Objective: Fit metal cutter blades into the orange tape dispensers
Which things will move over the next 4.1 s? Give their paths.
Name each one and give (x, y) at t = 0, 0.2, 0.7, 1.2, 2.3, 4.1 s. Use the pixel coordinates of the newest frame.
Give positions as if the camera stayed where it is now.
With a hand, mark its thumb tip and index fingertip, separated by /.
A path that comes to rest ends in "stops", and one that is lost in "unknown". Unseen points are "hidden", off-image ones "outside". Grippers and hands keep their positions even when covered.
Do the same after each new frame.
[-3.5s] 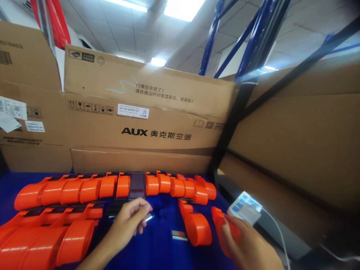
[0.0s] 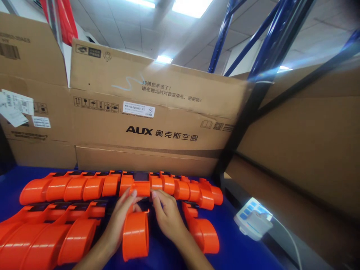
metal cutter blade: (152, 194) (156, 189) (160, 186) (158, 187) (148, 185) hidden
left hand: (137, 191)/(142, 194) (139, 191)/(142, 196) (139, 190)/(138, 188) (137, 189)/(136, 187) (140, 191)/(141, 184) unknown
right hand: (152, 194)/(144, 192) (149, 195)/(150, 185) (160, 185)/(160, 185) (160, 186)/(156, 188) (153, 196)/(151, 184) (137, 227)/(134, 224)

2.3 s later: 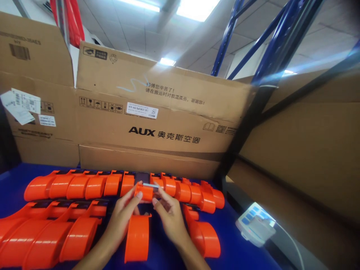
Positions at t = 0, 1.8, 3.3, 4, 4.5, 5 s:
orange tape dispenser: (138, 229) hidden (142, 236) (140, 239) (140, 239) (138, 236)
black plastic blade cover: hidden hidden (150, 194) (145, 194) (145, 195) (141, 191)
right hand: (154, 197)/(152, 185) (137, 227)/(134, 224) (153, 200)/(150, 187) (160, 204)/(160, 201) (157, 214)/(157, 210) (159, 193)/(157, 195)

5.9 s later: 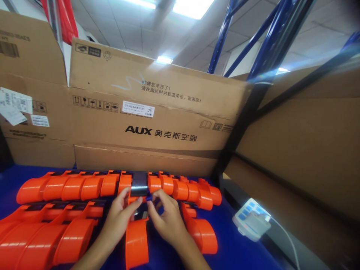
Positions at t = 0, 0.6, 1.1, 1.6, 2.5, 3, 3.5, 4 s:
orange tape dispenser: (137, 235) (134, 236) (143, 240) (135, 243) (134, 233) (135, 228) (141, 224) (147, 219)
small blue plastic clip: (149, 198) (151, 200) (152, 202) (146, 202) (138, 190) (137, 188) (136, 190) (134, 191)
left hand: (143, 195)/(140, 189) (143, 196)/(142, 191) (151, 209)/(149, 187) (148, 201)/(151, 192) (137, 190)/(145, 194) (137, 191)/(137, 188) unknown
right hand: (150, 201)/(152, 204) (156, 194)/(155, 196) (157, 191)/(152, 187) (153, 192)/(152, 193) (158, 207)/(163, 213) (155, 191)/(160, 201) (148, 195)/(145, 188) (153, 192)/(153, 184)

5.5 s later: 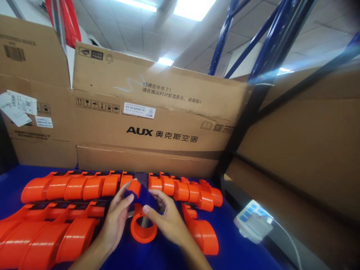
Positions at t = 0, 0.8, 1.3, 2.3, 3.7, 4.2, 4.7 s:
orange tape dispenser: (142, 216) (132, 198) (132, 198) (144, 205) hidden (230, 248) (230, 248)
small blue plastic clip: (144, 196) hidden hidden (135, 193) hidden hidden hidden
left hand: (132, 193)/(131, 181) (137, 193)/(131, 180) (138, 192)/(132, 181) (129, 184)/(130, 188) (150, 205)/(152, 204) stops
right hand: (144, 205)/(146, 190) (142, 213)/(147, 187) (141, 215)/(146, 187) (145, 235)/(150, 197) unknown

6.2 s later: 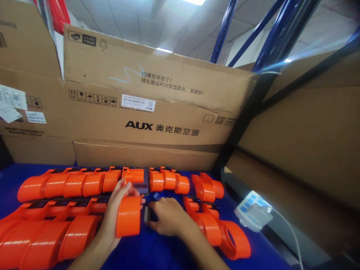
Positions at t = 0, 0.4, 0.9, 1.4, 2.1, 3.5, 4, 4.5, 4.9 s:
orange tape dispenser: (129, 208) (131, 210) (133, 213) (133, 220) (140, 225) (124, 213) (128, 216) (131, 218) (134, 221)
metal cutter blade: (146, 215) (147, 212) (157, 186) (161, 181) (160, 182) (131, 172) (135, 174) (139, 175) (141, 177)
left hand: (132, 183)/(131, 186) (134, 183)/(132, 184) (136, 185)/(133, 179) (141, 185)/(137, 183) (144, 188)/(141, 183) (124, 179)/(129, 194) unknown
right hand: (149, 222)/(152, 212) (151, 216)/(148, 210) (155, 188)/(155, 182) (160, 182)/(159, 177) (158, 184)/(155, 177) (131, 226)/(129, 223) (134, 219)/(134, 216) (140, 214)/(137, 213) (157, 186)/(158, 175)

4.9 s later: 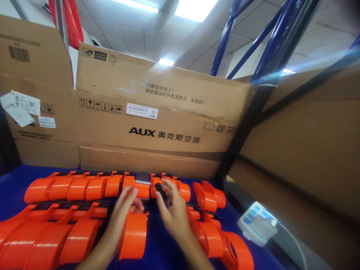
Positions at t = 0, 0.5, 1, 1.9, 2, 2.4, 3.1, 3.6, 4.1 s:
orange tape dispenser: (134, 227) (138, 228) (140, 231) (142, 238) (141, 237) (137, 230) (137, 229) (137, 232) (137, 233)
black plastic blade cover: (161, 191) (156, 193) (157, 193) (150, 194) (149, 194) (143, 187) (142, 187) (141, 189) (142, 190)
left hand: (136, 188)/(136, 189) (141, 191)/(141, 188) (143, 193)/(143, 188) (151, 202)/(149, 195) (150, 201)/(148, 196) (143, 196)/(140, 196) (143, 195)/(140, 196) (143, 194)/(140, 193) (144, 194)/(142, 192)
right hand: (158, 193)/(159, 181) (154, 195)/(153, 184) (156, 195)/(154, 185) (157, 199)/(150, 191) (160, 198)/(152, 188) (160, 204)/(161, 205) (153, 208)/(154, 209) (157, 192)/(153, 194) (154, 199)/(156, 201)

